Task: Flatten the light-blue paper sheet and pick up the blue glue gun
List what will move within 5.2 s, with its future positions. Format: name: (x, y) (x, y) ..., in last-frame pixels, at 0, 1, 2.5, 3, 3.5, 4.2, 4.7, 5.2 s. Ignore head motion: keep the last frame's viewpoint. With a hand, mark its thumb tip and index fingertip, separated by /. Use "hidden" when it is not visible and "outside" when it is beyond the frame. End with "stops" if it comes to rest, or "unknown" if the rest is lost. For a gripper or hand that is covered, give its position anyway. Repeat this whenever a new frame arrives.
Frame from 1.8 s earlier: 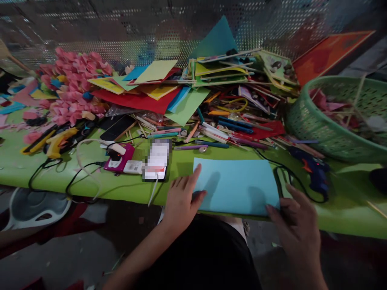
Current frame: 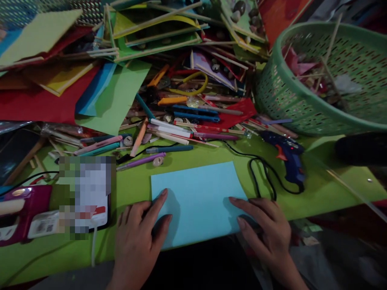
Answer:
light-blue paper sheet: (198, 203) (198, 202) (202, 200) (203, 197) (197, 204) (199, 198) (195, 199) (196, 200)
left hand: (165, 214)/(166, 192) (165, 213)/(165, 194) (171, 221)/(187, 212) (193, 228)/(202, 206) (191, 219)/(195, 195) (191, 218)/(196, 194) (207, 235)/(215, 210) (207, 248)/(201, 219)
right hand: (243, 216)/(234, 201) (242, 215)/(233, 201) (236, 209)/(230, 196) (235, 207)/(228, 191) (217, 243)/(212, 213) (219, 241)/(215, 217) (236, 229)/(235, 208) (237, 229)/(237, 209)

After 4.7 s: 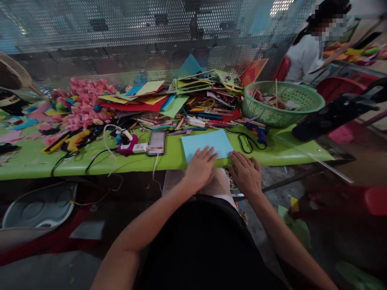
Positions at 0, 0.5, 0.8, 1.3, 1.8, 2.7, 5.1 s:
left hand: (213, 164)/(218, 155) (213, 177)/(210, 159) (196, 179)/(196, 163) (208, 175)/(205, 156) (207, 170)/(206, 155) (211, 161)/(210, 148) (206, 161)/(209, 150)
right hand: (230, 165)/(229, 153) (231, 165)/(230, 153) (231, 166)/(228, 154) (220, 166)/(218, 152) (238, 164)/(235, 156) (191, 135)/(187, 135) unknown

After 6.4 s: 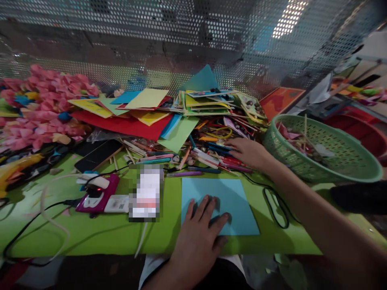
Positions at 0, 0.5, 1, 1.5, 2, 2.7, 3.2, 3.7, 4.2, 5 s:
blue utility knife: (221, 150) (223, 148) (225, 150) (266, 164) (320, 268) (299, 257) (297, 257) (296, 256) (293, 256) (286, 257)
left hand: (227, 238)/(229, 215) (227, 238)/(229, 216) (224, 234)/(229, 216) (219, 229)/(227, 214) (243, 214)/(242, 194) (240, 214)/(239, 193) unknown
right hand: (231, 150)/(223, 145) (229, 151)/(224, 143) (228, 155)/(224, 149) (262, 172)/(264, 156) outside/(312, 252) (308, 274)/(291, 242) (306, 273)/(289, 241) (305, 272)/(286, 238) (303, 273)/(283, 240) (294, 272)/(276, 239)

